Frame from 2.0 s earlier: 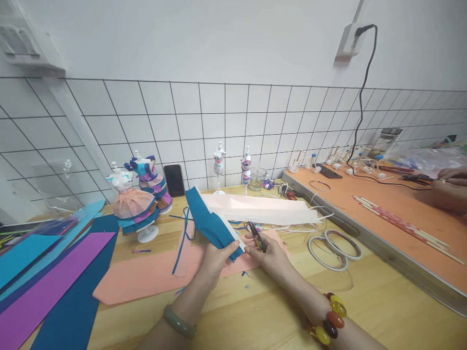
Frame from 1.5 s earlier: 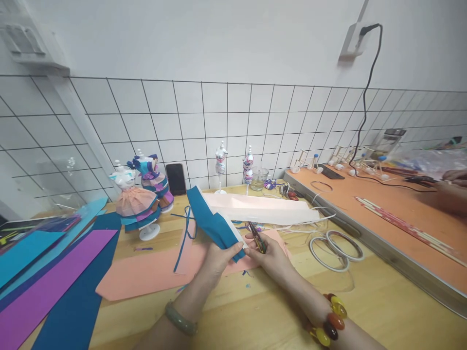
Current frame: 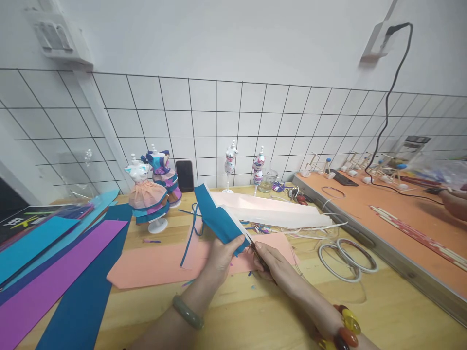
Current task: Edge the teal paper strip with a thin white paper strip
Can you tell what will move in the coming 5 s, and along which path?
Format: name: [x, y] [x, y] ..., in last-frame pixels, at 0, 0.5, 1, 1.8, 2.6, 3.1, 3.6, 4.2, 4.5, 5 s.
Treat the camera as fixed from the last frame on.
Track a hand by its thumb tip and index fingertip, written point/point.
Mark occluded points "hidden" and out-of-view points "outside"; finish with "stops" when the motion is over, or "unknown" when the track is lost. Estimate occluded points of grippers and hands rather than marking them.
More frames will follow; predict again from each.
left hand: [246, 237]/[240, 234] [246, 236]/[241, 233] [247, 237]/[241, 235] [246, 237]/[240, 233] [249, 238]/[244, 236] [251, 241]/[248, 238] [253, 241]/[249, 240] [249, 239]/[248, 236] [242, 232]/[240, 230] [250, 240]/[246, 237]

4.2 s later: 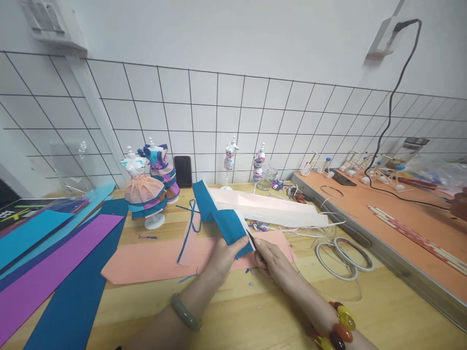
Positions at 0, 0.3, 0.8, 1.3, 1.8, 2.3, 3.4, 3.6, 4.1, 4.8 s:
teal paper strip with white edge: [223, 221] [224, 222] [225, 224] [226, 226] [226, 227] stops
left hand: [248, 237]/[247, 234] [241, 229]/[239, 227] [249, 237]/[245, 234] [249, 237]/[245, 233] [250, 238]/[245, 237] [246, 234]/[241, 232] [251, 237]/[246, 235] [251, 238]/[246, 232] [250, 238]/[246, 233] [245, 233]/[237, 227]
right hand: [255, 238]/[262, 260] [253, 240]/[260, 260] [255, 239]/[259, 260] [254, 238]/[256, 258] [253, 238]/[252, 255] [253, 239]/[257, 258] [255, 238]/[256, 258] [255, 239]/[253, 257] stops

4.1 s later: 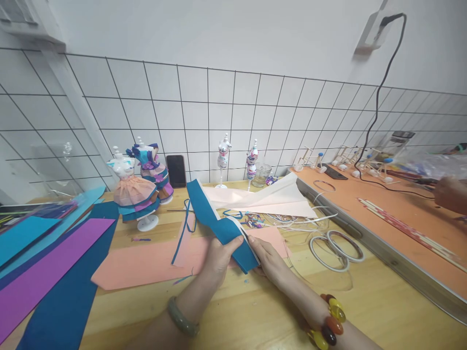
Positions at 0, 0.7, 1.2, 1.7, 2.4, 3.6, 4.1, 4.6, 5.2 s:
teal paper strip with white edge: [223, 229] [222, 228] [226, 231] [227, 231] [227, 231] [229, 233] [230, 234] [230, 234] [232, 241]
left hand: [244, 236]/[240, 231] [239, 231]/[231, 225] [244, 236]/[237, 229] [245, 237]/[237, 230] [246, 237]/[238, 228] [246, 236]/[239, 230] [247, 238]/[241, 231] [246, 238]/[241, 229] [236, 228]/[235, 224]
right hand: [248, 236]/[248, 254] [247, 238]/[247, 258] [248, 237]/[238, 249] [248, 237]/[236, 246] [249, 236]/[241, 252] [248, 236]/[239, 250] [249, 235]/[242, 249] [249, 235]/[244, 251] [247, 236]/[245, 254]

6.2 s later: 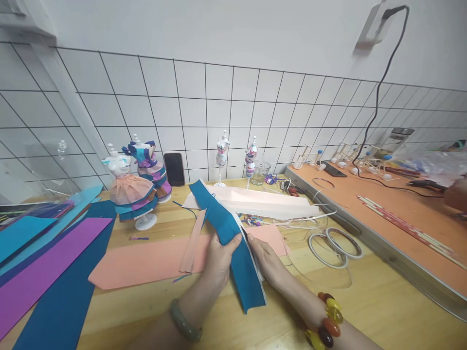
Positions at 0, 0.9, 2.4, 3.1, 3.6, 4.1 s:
teal paper strip with white edge: [233, 237] [234, 239] [237, 249] [237, 250] [237, 252] [237, 254]

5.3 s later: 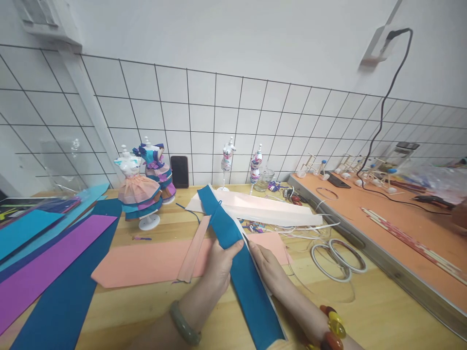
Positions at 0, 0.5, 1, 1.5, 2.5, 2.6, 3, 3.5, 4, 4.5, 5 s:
left hand: [246, 240]/[239, 232] [237, 232]/[237, 229] [246, 239]/[238, 231] [246, 239]/[239, 231] [248, 241]/[241, 234] [249, 242]/[242, 235] [249, 241]/[241, 233] [250, 241]/[243, 234] [250, 242]/[244, 235] [235, 226]/[237, 225] [241, 234]/[235, 226]
right hand: [250, 241]/[243, 257] [248, 243]/[242, 260] [251, 240]/[238, 252] [251, 239]/[235, 249] [252, 238]/[236, 247] [252, 239]/[236, 245] [252, 238]/[236, 243] [252, 239]/[237, 243] [252, 238]/[240, 251] [249, 243]/[240, 259] [249, 242]/[242, 259]

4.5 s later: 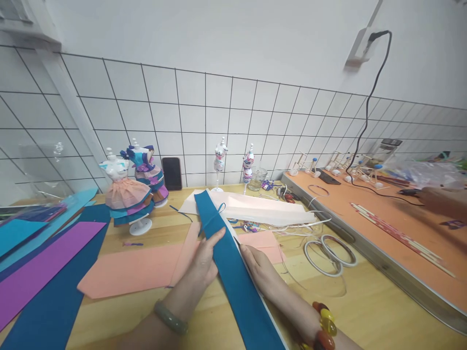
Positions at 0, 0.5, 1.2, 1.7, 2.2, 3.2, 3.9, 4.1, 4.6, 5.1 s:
left hand: [228, 227]/[230, 226] [234, 235]/[228, 227] [235, 236]/[229, 229] [234, 238]/[228, 229] [234, 236]/[229, 230] [239, 241]/[236, 234] [239, 240]/[236, 235] [230, 232]/[233, 230] [237, 239]/[232, 233] [239, 241]/[233, 233]
right hand: [241, 244]/[234, 261] [242, 243]/[236, 260] [241, 243]/[231, 256] [240, 243]/[229, 254] [241, 242]/[233, 259] [244, 241]/[229, 249] [244, 240]/[232, 252] [242, 241]/[234, 257] stops

